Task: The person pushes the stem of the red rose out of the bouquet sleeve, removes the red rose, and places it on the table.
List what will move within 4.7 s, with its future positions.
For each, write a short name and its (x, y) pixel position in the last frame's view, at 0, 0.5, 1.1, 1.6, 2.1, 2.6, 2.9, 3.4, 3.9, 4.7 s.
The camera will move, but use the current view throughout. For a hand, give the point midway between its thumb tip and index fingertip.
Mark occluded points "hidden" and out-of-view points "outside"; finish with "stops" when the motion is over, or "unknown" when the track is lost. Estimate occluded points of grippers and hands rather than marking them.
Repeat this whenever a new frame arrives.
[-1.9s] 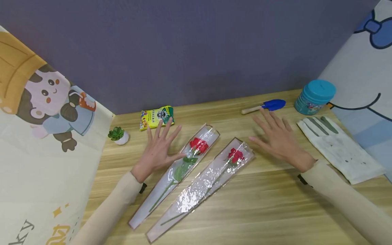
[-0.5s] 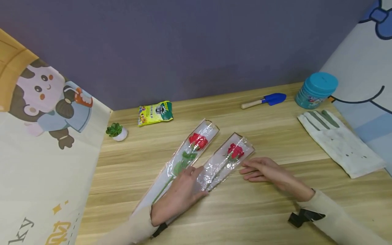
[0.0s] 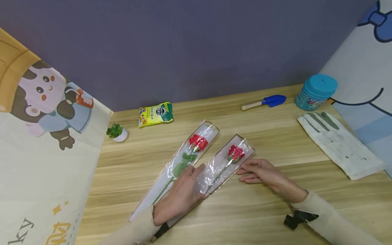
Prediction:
red rose with bare stem: (217, 177) (218, 182) (230, 176) (233, 172) (242, 153) (246, 142) (245, 143) (244, 143) (243, 136) (247, 123)
clear plastic bouquet sleeve: (211, 176) (214, 178) (228, 173) (230, 169) (238, 155) (243, 143) (242, 142) (238, 144) (236, 146) (239, 141)
left hand: (207, 182) (213, 180) (225, 169) (227, 165) (226, 175) (226, 181) (227, 182) (226, 180) (227, 178) (229, 181)
right hand: (243, 169) (247, 156) (243, 148) (241, 147) (251, 132) (254, 120) (253, 121) (250, 127) (245, 135) (248, 130)

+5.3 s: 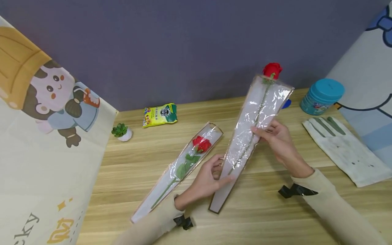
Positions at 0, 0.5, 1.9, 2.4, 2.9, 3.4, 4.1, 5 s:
red rose with bare stem: (257, 120) (256, 121) (250, 118) (256, 116) (249, 121) (248, 124) (248, 132) (256, 137)
clear plastic bouquet sleeve: (246, 136) (245, 140) (238, 147) (240, 149) (235, 154) (233, 158) (231, 164) (231, 167)
left hand: (235, 168) (238, 162) (234, 162) (233, 169) (232, 158) (234, 162) (232, 164) (233, 171)
right hand: (257, 126) (255, 128) (246, 143) (252, 137) (246, 141) (246, 144) (265, 127) (267, 110)

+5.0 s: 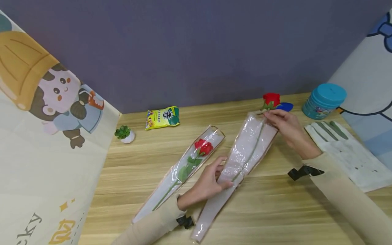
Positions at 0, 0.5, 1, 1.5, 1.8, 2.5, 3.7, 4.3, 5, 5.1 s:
red rose with bare stem: (258, 140) (266, 127) (286, 106) (315, 102) (327, 103) (304, 153) (287, 170) (276, 161) stops
clear plastic bouquet sleeve: (233, 170) (232, 171) (229, 171) (227, 175) (227, 177) (226, 175) (223, 178) (220, 183) stops
left hand: (235, 173) (231, 174) (228, 173) (227, 174) (227, 174) (229, 169) (223, 172) (219, 175) (189, 165) (184, 165)
right hand: (269, 113) (282, 103) (305, 81) (334, 75) (346, 77) (298, 121) (275, 139) (270, 131) (226, 148) (224, 150)

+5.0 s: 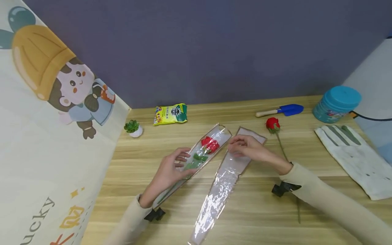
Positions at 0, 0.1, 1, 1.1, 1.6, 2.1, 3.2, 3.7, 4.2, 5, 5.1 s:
red rose with green leaves: (192, 165) (191, 166) (191, 167) (190, 166) (196, 163) (206, 154) (224, 145) (232, 137) (234, 137) stops
clear plastic bouquet sleeve: (187, 168) (186, 168) (186, 169) (186, 169) (191, 166) (202, 157) (222, 147) (229, 138) (231, 138) stops
left hand: (195, 161) (191, 161) (183, 168) (183, 168) (186, 164) (197, 154) (215, 148) (217, 156) (220, 157) stops
right hand: (232, 147) (230, 148) (214, 153) (214, 153) (215, 152) (222, 139) (232, 130) (241, 120) stops

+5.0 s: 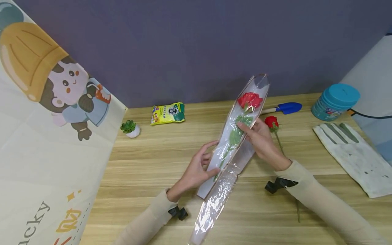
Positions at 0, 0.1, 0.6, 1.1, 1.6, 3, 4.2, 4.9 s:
red rose with green leaves: (235, 137) (235, 137) (233, 137) (230, 133) (230, 132) (237, 122) stops
right hand: (243, 119) (242, 120) (239, 124) (234, 126) (233, 129) (240, 119) stops

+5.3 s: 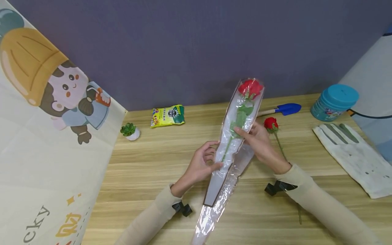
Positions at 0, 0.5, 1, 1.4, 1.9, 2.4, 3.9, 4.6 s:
red rose with green leaves: (238, 124) (236, 123) (234, 116) (234, 117) (238, 112) (241, 107) stops
right hand: (239, 124) (235, 129) (232, 133) (232, 133) (235, 128) (237, 123) (241, 119) (240, 118)

